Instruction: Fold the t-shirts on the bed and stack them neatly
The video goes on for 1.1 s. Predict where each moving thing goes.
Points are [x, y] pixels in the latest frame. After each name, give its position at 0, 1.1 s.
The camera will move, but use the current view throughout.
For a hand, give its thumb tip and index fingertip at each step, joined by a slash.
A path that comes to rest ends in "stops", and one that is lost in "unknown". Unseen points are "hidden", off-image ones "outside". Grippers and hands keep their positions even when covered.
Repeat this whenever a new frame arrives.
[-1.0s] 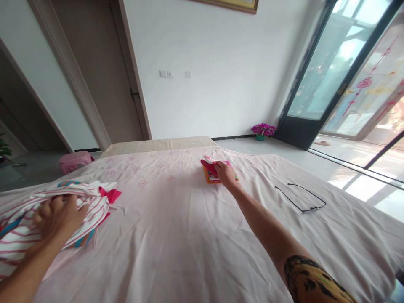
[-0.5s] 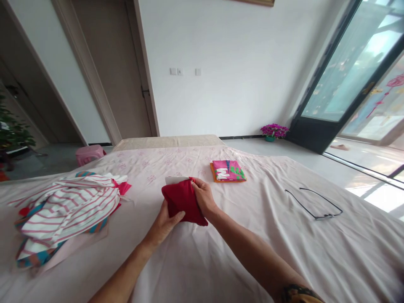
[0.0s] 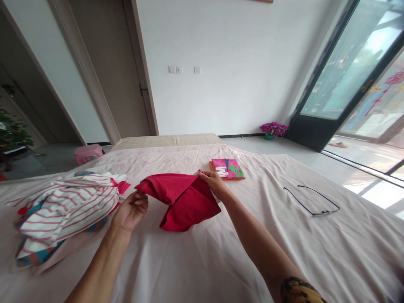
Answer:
red and white t-shirt: [182, 199] [197, 210]

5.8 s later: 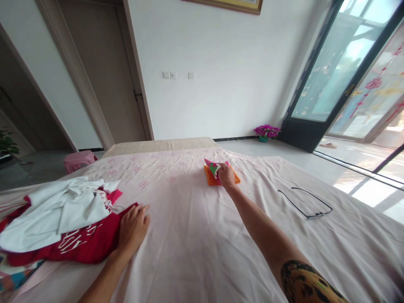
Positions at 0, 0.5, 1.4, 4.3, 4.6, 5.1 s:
pink printed t-shirt: [210, 191] [195, 215] [202, 210] [49, 195] [58, 197] [58, 197]
orange t-shirt: [215, 178] [215, 178] [215, 178] [186, 205] [183, 204] [197, 197]
left hand: [146, 215]/[148, 207] [145, 215]/[147, 208] [161, 215]/[166, 211] [75, 197]/[76, 185] [137, 208]/[143, 203] [175, 202]/[177, 198]

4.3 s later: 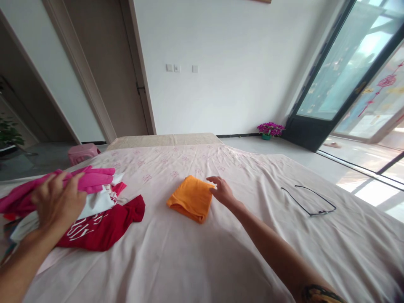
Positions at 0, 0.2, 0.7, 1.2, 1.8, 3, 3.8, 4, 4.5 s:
pink printed t-shirt: [57, 185] outside stops
orange t-shirt: [191, 199] [188, 198] [201, 192] [199, 188] [197, 182] [85, 198] [52, 197] stops
left hand: [82, 188]/[82, 176] [142, 200]/[148, 196] [179, 196]/[181, 192] unknown
right hand: [211, 190]/[207, 181] [193, 210]/[192, 206] [229, 173]/[227, 174] unknown

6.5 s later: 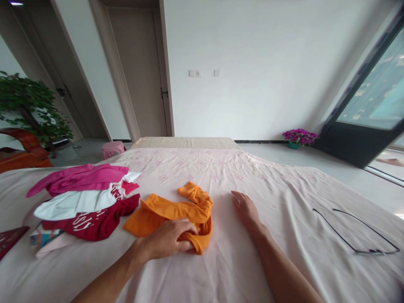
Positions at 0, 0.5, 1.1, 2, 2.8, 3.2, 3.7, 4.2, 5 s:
orange t-shirt: [174, 216] [177, 221] [192, 207] [187, 210] [187, 145] [195, 184] [198, 198] [196, 208] [194, 206]
left hand: [193, 244]/[197, 237] [158, 219]/[162, 207] [147, 190]/[147, 193] [133, 184]/[137, 184] [131, 117]/[131, 117] [142, 200]/[145, 198] [133, 221]/[137, 223] [160, 183]/[161, 182] [166, 173]/[167, 168]
right hand: [235, 198]/[231, 193] [218, 206]/[210, 191] [227, 169]/[230, 177] [247, 182]/[242, 187] [255, 124]/[253, 119] [254, 198]/[244, 193] [273, 220]/[258, 219] unknown

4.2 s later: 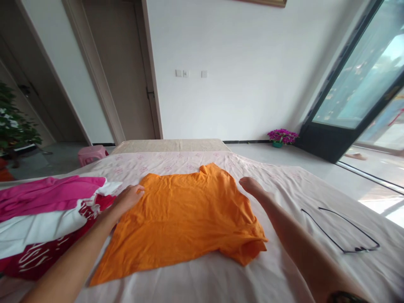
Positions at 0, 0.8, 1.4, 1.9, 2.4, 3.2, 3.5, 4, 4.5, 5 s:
orange t-shirt: [184, 219] [182, 217] [183, 216] [183, 216] [183, 216] [183, 216] [183, 216] [184, 218] [184, 216] [186, 201]
left hand: [142, 194]/[144, 192] [150, 181]/[151, 175] [152, 187]/[151, 182] [171, 198]/[166, 187] [151, 208]/[148, 198] [126, 258]/[129, 244] [107, 287]/[120, 268] [97, 280]/[109, 270] [99, 271]/[104, 268] [119, 207]/[121, 210]

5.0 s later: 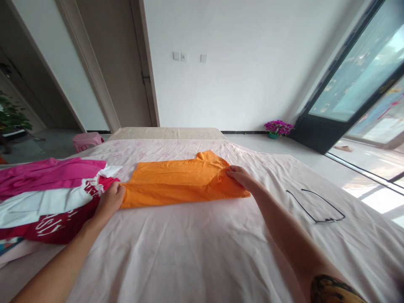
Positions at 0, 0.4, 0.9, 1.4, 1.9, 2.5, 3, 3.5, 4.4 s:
orange t-shirt: [184, 182] [182, 180] [183, 186] [182, 190] [183, 187] stops
left hand: [123, 187]/[124, 189] [129, 193]/[125, 184] [125, 198]/[129, 189] [131, 197]/[130, 194] [129, 188]/[129, 187] [133, 191]/[138, 185] [174, 204]/[176, 191] [144, 205]/[141, 190] [173, 203]/[181, 195]
right hand: [226, 174]/[225, 175] [233, 183]/[236, 176] [239, 187]/[233, 180] [229, 185]/[233, 180] [231, 175]/[232, 174] [233, 177]/[232, 175] [205, 202]/[202, 189] [229, 192]/[227, 183] [203, 184]/[203, 185]

